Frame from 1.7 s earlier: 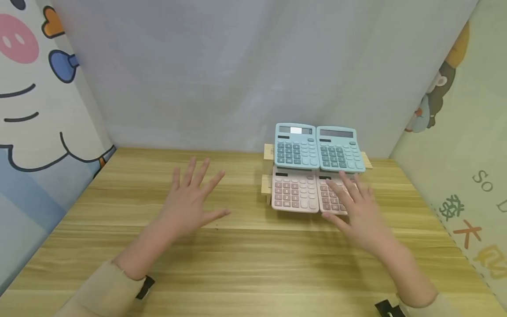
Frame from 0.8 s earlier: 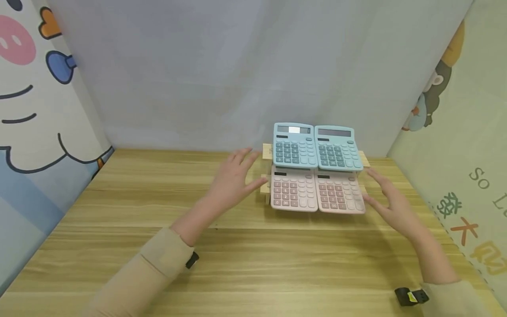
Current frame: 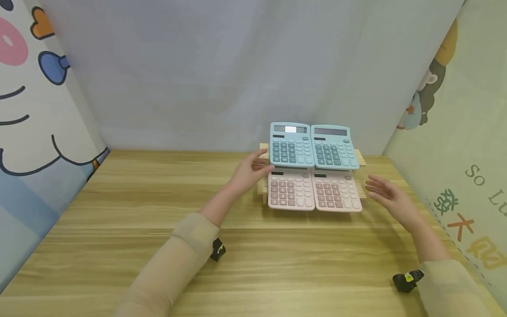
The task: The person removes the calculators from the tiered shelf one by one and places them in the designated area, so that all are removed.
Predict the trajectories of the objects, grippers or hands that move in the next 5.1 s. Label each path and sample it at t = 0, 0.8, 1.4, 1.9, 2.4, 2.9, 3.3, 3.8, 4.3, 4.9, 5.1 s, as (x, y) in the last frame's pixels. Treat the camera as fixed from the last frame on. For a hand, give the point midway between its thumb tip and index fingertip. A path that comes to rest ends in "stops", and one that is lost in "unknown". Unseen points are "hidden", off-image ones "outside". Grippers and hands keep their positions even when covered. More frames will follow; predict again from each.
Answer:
light blue calculator: (291, 144) (291, 144) (291, 145) (287, 147) (288, 148) (286, 149) (282, 150) (276, 146) (261, 140) (240, 142) (234, 142)
left hand: (266, 157) (268, 157) (269, 158) (265, 160) (265, 157) (264, 158) (262, 159) (254, 158) (239, 153) (220, 155) (215, 156)

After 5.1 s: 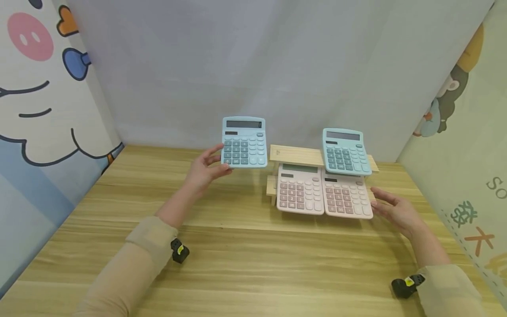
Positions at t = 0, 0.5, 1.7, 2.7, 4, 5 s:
light blue calculator: (244, 142) (238, 145) (234, 156) (233, 162) stops
left hand: (225, 155) (220, 157) (218, 163) (217, 169) (217, 166) (243, 158)

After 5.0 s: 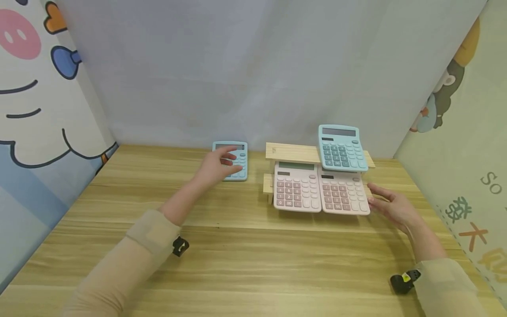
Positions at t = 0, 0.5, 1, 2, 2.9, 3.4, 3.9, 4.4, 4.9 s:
left hand: (238, 157) (259, 155) (280, 157) (307, 161) (317, 160) stops

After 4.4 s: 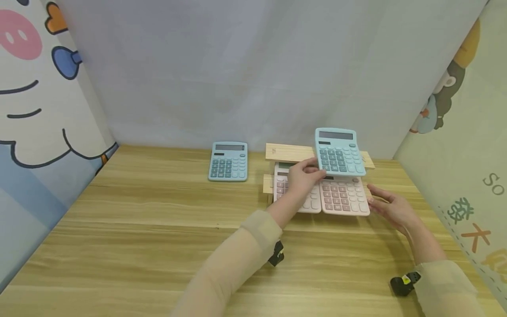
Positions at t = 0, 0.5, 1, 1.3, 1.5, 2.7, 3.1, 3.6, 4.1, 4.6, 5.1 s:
light blue calculator: (339, 151) (338, 153) (337, 154) (334, 155) (333, 154) (319, 154) (311, 145) (297, 138) (277, 133) (253, 127) (228, 125)
left hand: (315, 164) (315, 161) (314, 161) (312, 163) (311, 163) (296, 163) (286, 155) (271, 151) (249, 147) (228, 144) (207, 142)

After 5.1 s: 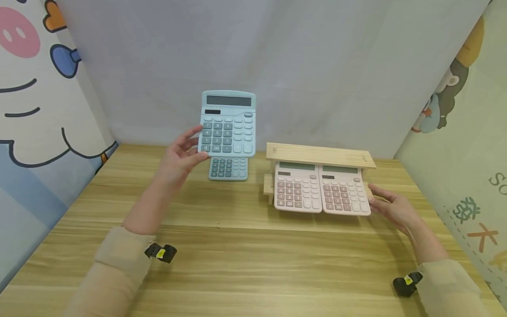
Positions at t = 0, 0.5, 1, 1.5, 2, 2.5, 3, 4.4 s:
light blue calculator: (227, 123) (206, 127) (194, 136) (189, 144) (189, 151) (190, 155) (190, 157) (188, 159)
left hand: (206, 141) (188, 144) (179, 150) (174, 155) (175, 159) (176, 161) (175, 162) (172, 164)

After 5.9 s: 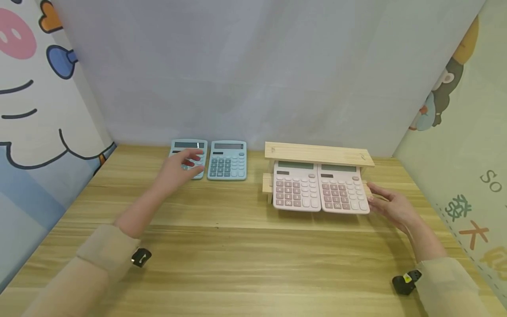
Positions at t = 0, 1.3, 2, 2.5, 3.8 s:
left hand: (204, 160) (254, 184) (267, 192) (271, 192) (273, 191)

